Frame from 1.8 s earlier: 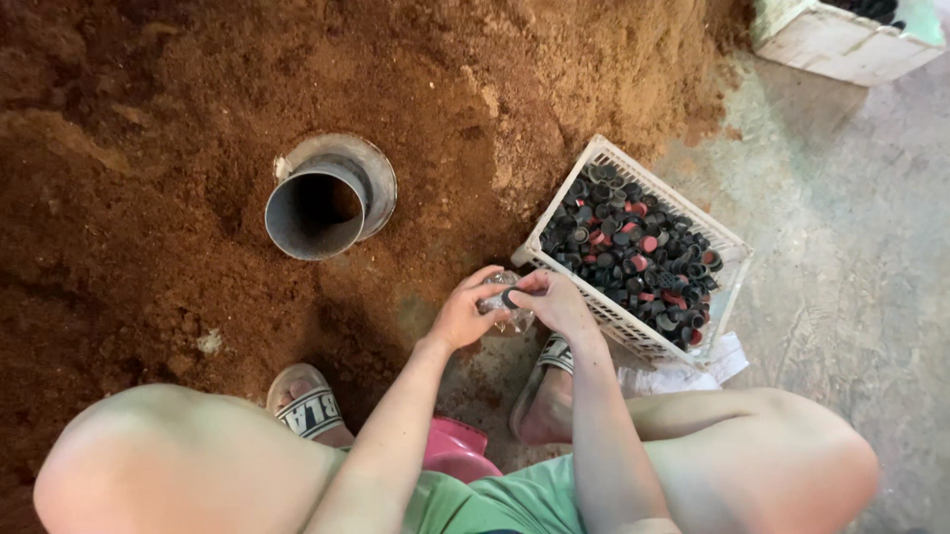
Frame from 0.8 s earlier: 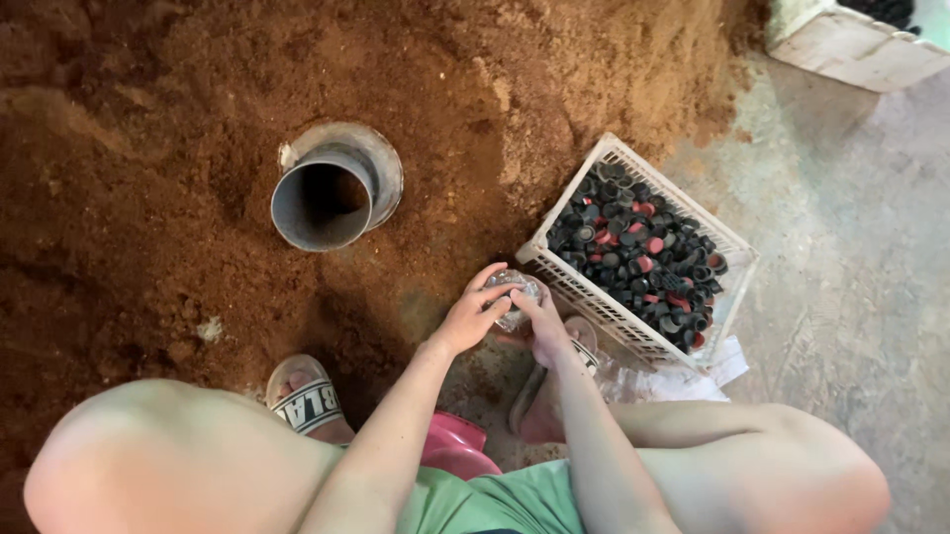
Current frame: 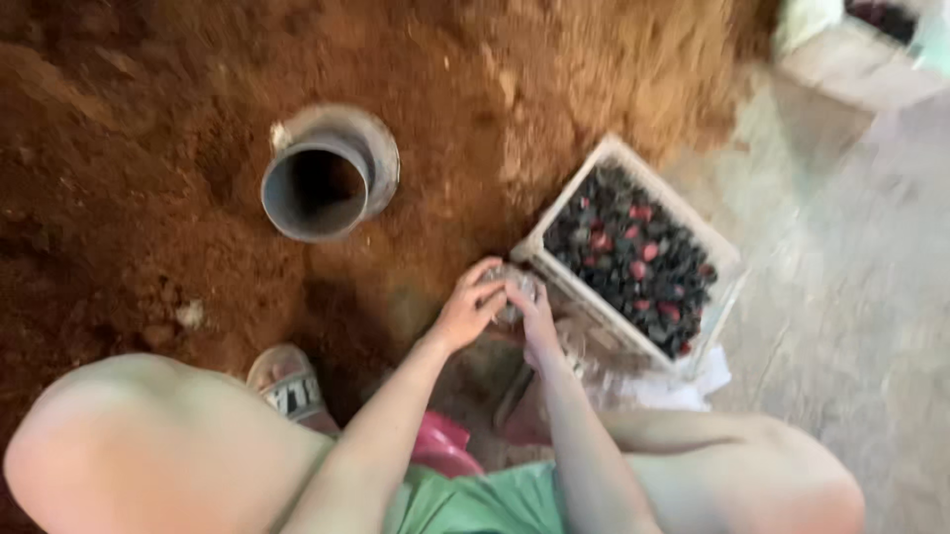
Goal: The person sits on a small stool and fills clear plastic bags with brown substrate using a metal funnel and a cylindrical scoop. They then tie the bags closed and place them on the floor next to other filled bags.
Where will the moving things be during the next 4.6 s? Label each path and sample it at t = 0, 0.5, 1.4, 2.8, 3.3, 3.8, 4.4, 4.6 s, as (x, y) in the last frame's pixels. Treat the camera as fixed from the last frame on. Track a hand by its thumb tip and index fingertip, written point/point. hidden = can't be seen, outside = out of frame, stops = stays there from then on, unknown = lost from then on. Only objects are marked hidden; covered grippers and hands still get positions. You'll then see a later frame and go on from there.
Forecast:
filled substrate bag with black cap: (509, 297) (498, 302) (418, 231) outside outside outside outside outside
left hand: (502, 297)/(508, 283) (457, 281)/(477, 271) (353, 234)/(364, 209) outside outside outside outside outside
right hand: (509, 281)/(528, 274) (534, 275)/(497, 290) (476, 181)/(421, 190) outside outside outside outside outside

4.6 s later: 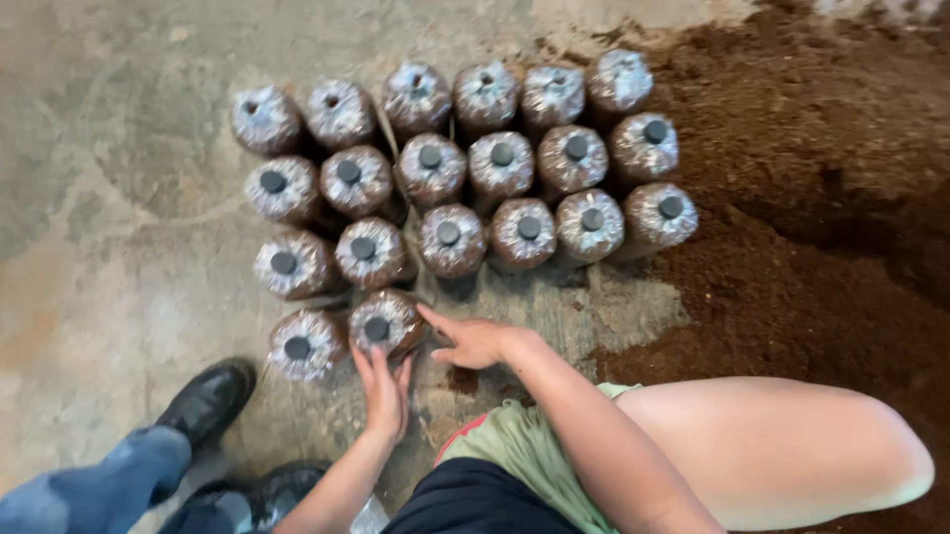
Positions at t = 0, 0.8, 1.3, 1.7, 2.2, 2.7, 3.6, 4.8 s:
metal funnel with grey tube: (791, 358) (791, 358) (791, 358) (805, 365) (893, 399) outside (797, 471) (797, 471)
left hand: (370, 340)/(346, 336) (467, 214)/(466, 176) outside (836, 304)/(808, 335) outside/(935, 402) (791, 521)/outside (724, 505)/(720, 525) outside
right hand: (432, 357)/(419, 307) (469, 256)/(444, 190) (904, 441)/(932, 417) outside (843, 529)/(849, 527) outside outside outside

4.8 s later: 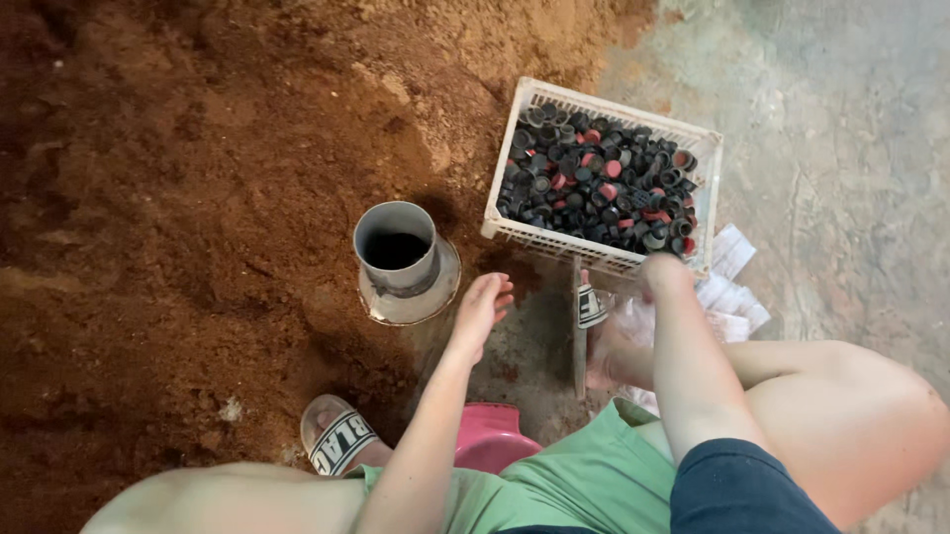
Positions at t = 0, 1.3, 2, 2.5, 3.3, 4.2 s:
clear plastic bag: (653, 319) (502, 244) (403, 268) (388, 227) (466, 294) (508, 322)
left hand: (496, 278)/(507, 277) (482, 270)/(479, 240) (353, 275)/(356, 274) (356, 279)/(362, 282) (490, 322)/(479, 318) (429, 274)/(435, 263)
right hand: (646, 312)/(657, 295) (556, 199)/(560, 181) (446, 223)/(450, 233) (430, 247)/(442, 234) (535, 199)/(509, 169) (503, 250)/(521, 246)

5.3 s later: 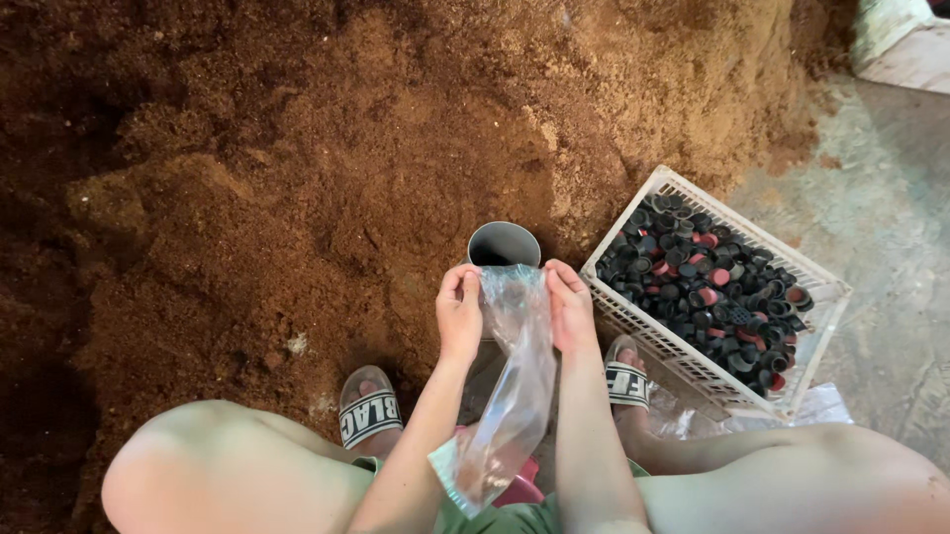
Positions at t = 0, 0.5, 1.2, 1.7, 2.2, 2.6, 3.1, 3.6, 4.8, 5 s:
metal funnel with grey tube: (503, 258) (506, 254) (496, 265) (487, 269) (483, 268) (483, 265) (478, 270) (476, 269) (465, 265) (464, 266)
clear plastic bag: (508, 378) (494, 342) (501, 357) (485, 362) (482, 360) (481, 362) (481, 369) (486, 381) (472, 388) (475, 388)
left hand: (471, 271)/(479, 268) (466, 258)/(466, 235) (469, 278)/(475, 274) (460, 284)/(471, 264) (458, 282)/(470, 265) (464, 280)/(472, 272) (469, 285)/(475, 279) (478, 295)/(476, 293) (460, 280)/(438, 275) (463, 283)/(440, 278)
right hand: (549, 270)/(547, 262) (543, 250)/(539, 238) (551, 266)/(537, 263) (536, 273)/(528, 267) (530, 265)/(529, 262) (528, 266)/(528, 259) (521, 272)/(523, 264) (516, 284)/(517, 272) (482, 273)/(493, 257) (486, 276)/(494, 262)

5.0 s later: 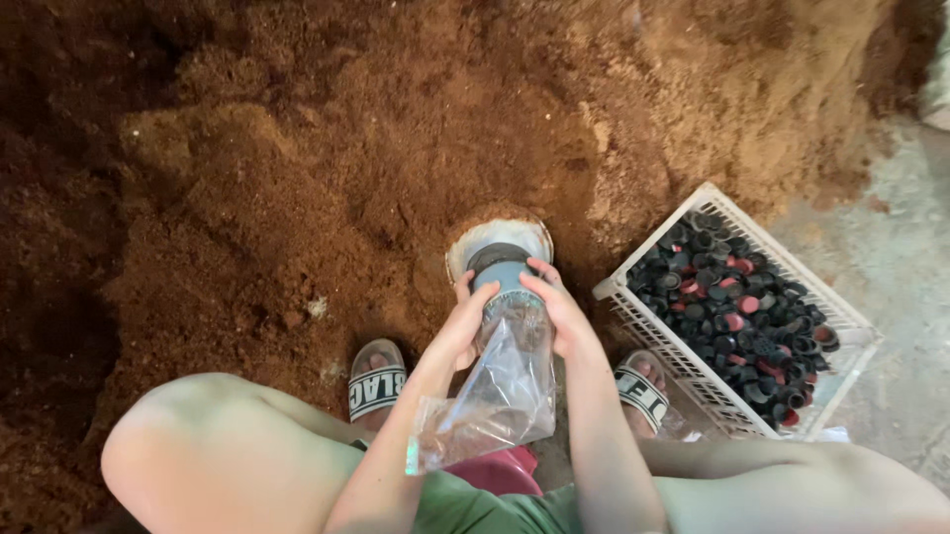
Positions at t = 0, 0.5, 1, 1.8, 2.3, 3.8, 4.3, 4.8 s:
metal funnel with grey tube: (500, 263) (514, 274) (522, 293) (530, 294) (546, 305) (509, 226) (499, 221) (445, 171)
clear plastic bag: (493, 386) (530, 427) (541, 447) (547, 453) (556, 444) (530, 349) (517, 337) (497, 288)
left hand: (499, 280)/(472, 270) (544, 340)/(503, 295) (554, 378)/(496, 324) (573, 375)/(510, 342) (570, 385)/(534, 358) (549, 283)/(505, 274) (533, 277)/(495, 265) (500, 219)/(453, 210)
right hand: (520, 276)/(528, 263) (531, 316)/(555, 303) (502, 343)/(552, 313) (520, 344)/(565, 316) (529, 355)/(574, 328) (495, 264)/(536, 242) (480, 255)/(527, 233) (436, 208)/(474, 174)

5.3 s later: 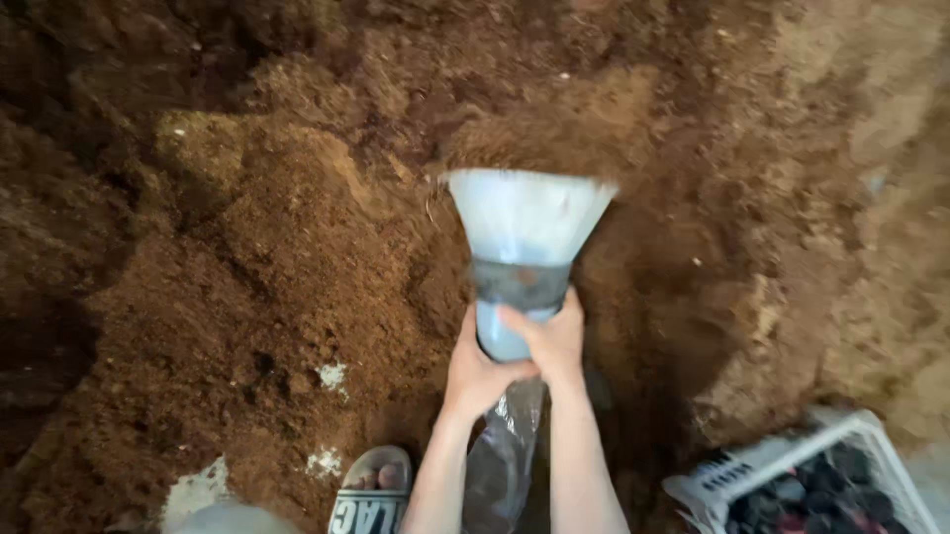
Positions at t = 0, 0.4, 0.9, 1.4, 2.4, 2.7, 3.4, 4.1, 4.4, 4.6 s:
metal funnel with grey tube: (524, 255) (509, 234) (503, 246) (540, 257) (637, 386) (631, 372) (672, 387) (585, 334) (523, 435) (493, 471)
clear plastic bag: (505, 449) (498, 425) (477, 430) (479, 455) outside outside outside outside outside outside
left hand: (555, 365)/(487, 296) (533, 346)/(475, 278) (525, 340)/(456, 266) (525, 424)/(447, 292) outside/(460, 466) outside/(497, 425) outside/(532, 437) outside/(493, 390) outside/(504, 477) outside/(513, 533)
right hand: (492, 313)/(545, 279) (483, 292)/(531, 261) (469, 293)/(531, 257) (475, 346)/(566, 270) (526, 496)/(601, 386) (541, 455)/(601, 364) (542, 458)/(602, 378) (547, 456)/(610, 372) outside/(564, 491) outside/(542, 512)

